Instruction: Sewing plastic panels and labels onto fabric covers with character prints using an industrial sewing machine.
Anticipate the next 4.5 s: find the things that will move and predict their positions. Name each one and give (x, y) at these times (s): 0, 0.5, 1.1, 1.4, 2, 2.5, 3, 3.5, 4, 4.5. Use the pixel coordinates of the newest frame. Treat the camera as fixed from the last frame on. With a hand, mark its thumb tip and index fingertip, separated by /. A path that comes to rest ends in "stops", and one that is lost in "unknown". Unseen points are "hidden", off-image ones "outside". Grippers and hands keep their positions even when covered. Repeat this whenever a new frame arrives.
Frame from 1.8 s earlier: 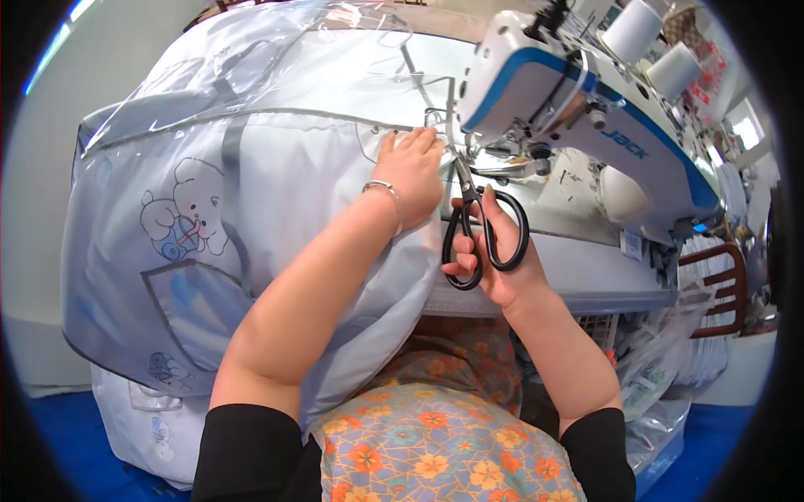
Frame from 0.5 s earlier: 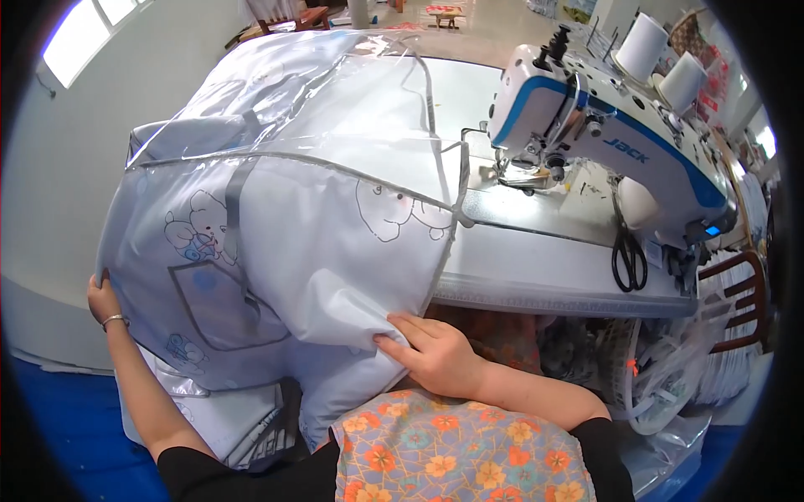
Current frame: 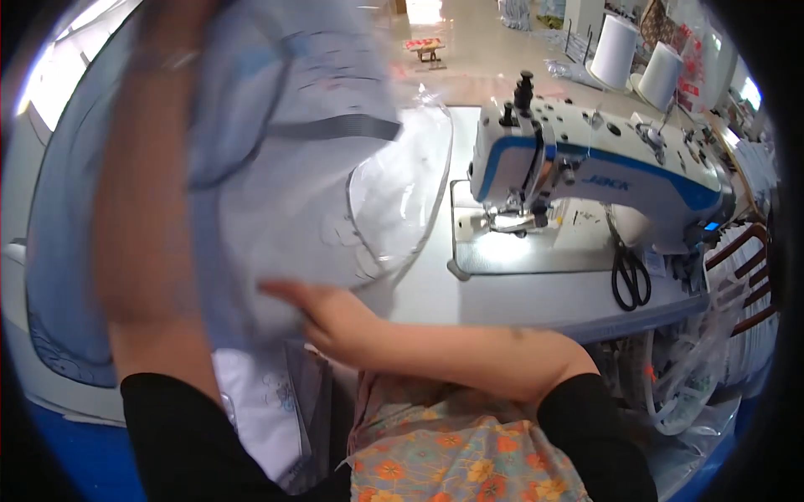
lavender printed cover with gray trim and plastic: (245, 169) (298, 126) (277, 157) (268, 173) (274, 100) (325, 31) (325, 31) (325, 31) (325, 31) hidden
lavender printed cover with window pocket: (258, 408) (258, 408) (258, 408) (208, 396) (188, 406) (167, 413) (241, 268) (307, 243) (311, 236) (358, 298)
left hand: outside (206, 202)/(203, 184) (296, 372)/(274, 364) (273, 379)/(275, 380) (237, 416)/(238, 415) (175, 402)/(183, 394) (422, 254)/(420, 237) (387, 163)/(369, 146) (374, 163)/(358, 148) (379, 200)/(368, 182)
right hand: (303, 310)/(270, 271) (394, 198)/(397, 172) (482, 346)/(458, 320) (404, 301)/(373, 257) (297, 70)/(313, 48) (337, 214)/(331, 192) (409, 372)/(407, 356) (412, 265)/(408, 257) (419, 289)/(413, 280) (464, 396)/(459, 384)

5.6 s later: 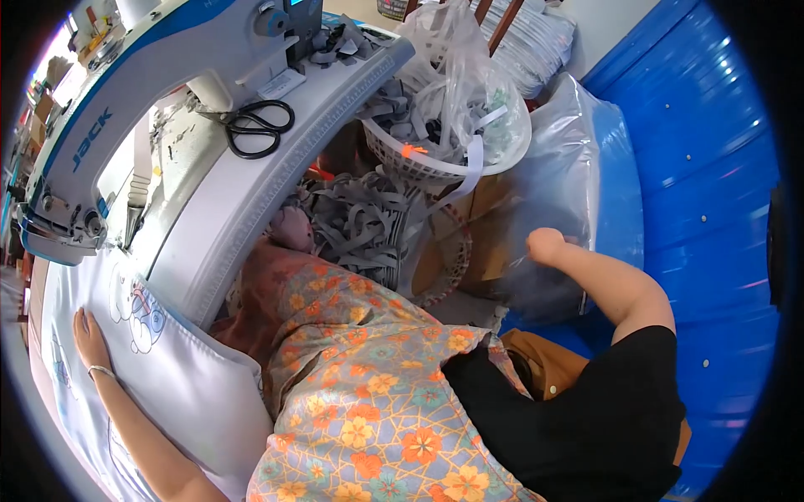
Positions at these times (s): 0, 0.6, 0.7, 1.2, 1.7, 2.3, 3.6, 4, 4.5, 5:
lavender printed cover with window pocket: (144, 383) (138, 390) (139, 389) (161, 423) (161, 423) (161, 423) (144, 404) (153, 423) (178, 420) (176, 412)
clear plastic sheet: (559, 207) (562, 180) (547, 147) hidden (130, 501) (92, 475) (76, 411) hidden (76, 414) (95, 416)
left hand: (86, 314)/(78, 309) (156, 349)/(139, 324) (167, 342)/(147, 315) unknown
right hand: (532, 254)/(535, 250) (613, 17)/(609, 12) outside unknown

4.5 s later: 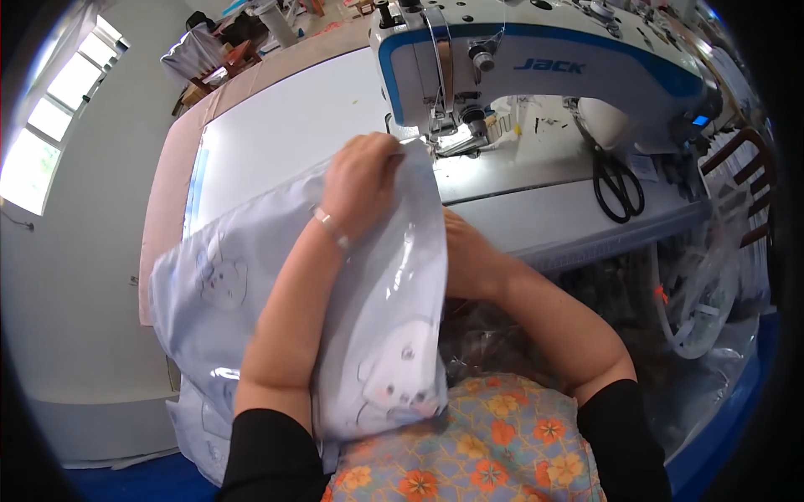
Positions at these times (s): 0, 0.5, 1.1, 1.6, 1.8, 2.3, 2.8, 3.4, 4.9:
lavender printed cover with window pocket: (308, 301) (313, 295) (317, 294) (320, 296) (320, 294) (327, 301) (329, 288) (322, 287) (320, 259)
clear plastic sheet: (320, 301) (323, 300) (333, 299) (336, 299) (335, 298) (345, 304) (350, 289) (333, 287) (325, 257)
left hand: (388, 165)/(388, 158) (402, 158)/(402, 156) (416, 156)/(410, 155) (423, 157)/(413, 155) (425, 164)/(419, 156) (432, 188)/(434, 163) (426, 177)/(427, 161) (433, 235)/(434, 185) (450, 223)/(445, 183)
right hand: (407, 262)/(400, 237) (448, 247)/(426, 235) (457, 272)/(441, 264) (457, 283)/(439, 274) (454, 287)/(438, 275) (475, 274)/(461, 269) (479, 258)/(468, 251) (450, 362)/(446, 354) (459, 345)/(449, 333)

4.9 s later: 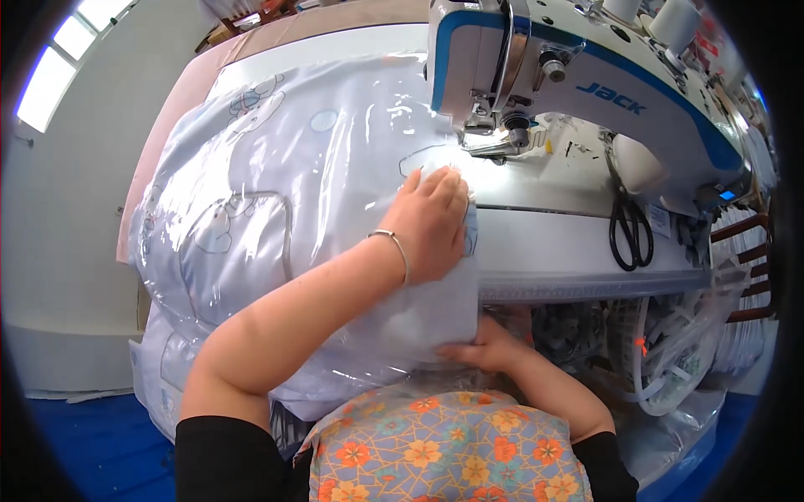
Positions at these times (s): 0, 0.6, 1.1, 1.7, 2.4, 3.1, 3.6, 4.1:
gray fabric strap: hidden hidden (650, 386) (709, 331) (413, 186) (428, 183) (439, 184) hidden
left hand: (458, 225)/(463, 182) (444, 202)/(452, 173) (423, 195)/(436, 162) (405, 276)/(431, 240) (401, 198)/(414, 198) (400, 203)/(417, 209) (418, 191)/(431, 194) (476, 188)/(451, 185)
right hand: (437, 351)/(428, 335) (402, 366)/(387, 350) (648, 322)/(649, 318) (713, 318)/(711, 312) (415, 260)/(408, 226) (461, 203)/(458, 182) (433, 226)/(438, 185) (424, 228)/(415, 201)

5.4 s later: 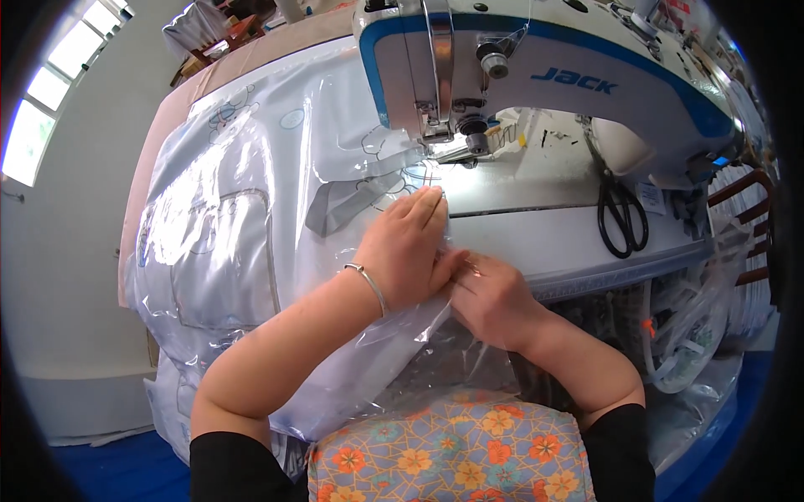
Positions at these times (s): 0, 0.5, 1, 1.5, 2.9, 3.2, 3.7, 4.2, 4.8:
clear plastic sheet: (308, 245) (298, 243) (295, 241) (291, 261) (300, 241) (298, 230) (304, 263) (304, 241) (293, 247)
left hand: (454, 249)/(440, 198) (421, 224)/(427, 196) (329, 208)/(329, 165) (387, 293)/(399, 224) (414, 283)/(436, 222) (397, 264)/(438, 211) (398, 345)/(432, 277) (379, 314)/(435, 260) (396, 303)/(427, 250)
right hand: (455, 293)/(444, 282) (456, 240)/(443, 230) (357, 370)/(346, 347) (412, 396)/(411, 385) (416, 353)/(410, 337) (416, 330)/(406, 317) (428, 355)/(419, 340) (423, 345)/(418, 328) (397, 365)/(391, 358)

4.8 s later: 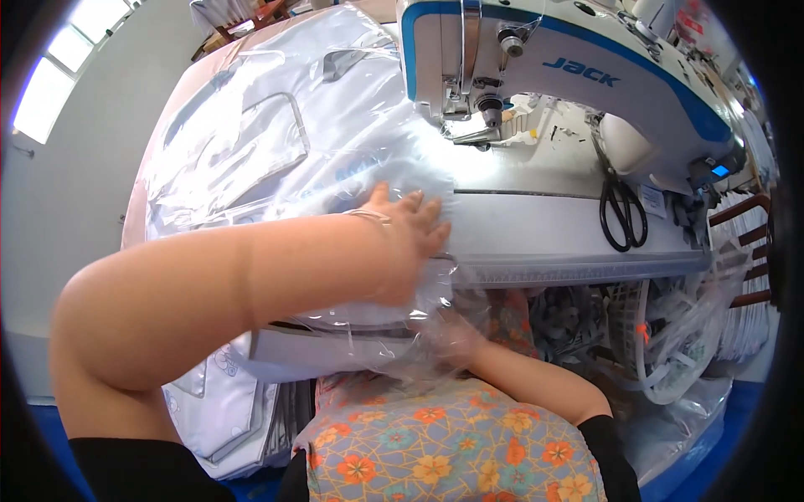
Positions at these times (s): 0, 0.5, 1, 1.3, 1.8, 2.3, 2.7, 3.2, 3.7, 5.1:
lavender printed cover with window pocket: (308, 201) (315, 212) (322, 204) (325, 204) (303, 244) (232, 263) (244, 218) (249, 190) (291, 217) (313, 268)
clear plastic sheet: (314, 195) (321, 211) (328, 176) (326, 159) (293, 211) (416, 68) (416, 68) (416, 68) (416, 68) (345, 225)
left hand: (402, 271)/(436, 225) (452, 255)/(442, 223) (410, 257)/(450, 208) (398, 221)/(439, 185) (363, 407)/(368, 386) (346, 332)/(290, 318) (283, 260)/(275, 219) (246, 210)/(282, 157) (337, 340)/(346, 269) (276, 268)/(294, 256)
right hand: (396, 337)/(389, 332) (439, 361)/(434, 348) (462, 329)/(443, 327) (471, 292)/(449, 290) (419, 334)/(408, 315) (359, 160)/(333, 151) (354, 205)/(344, 187) (328, 236)/(314, 219) (378, 394)/(347, 360) (462, 302)/(447, 284)

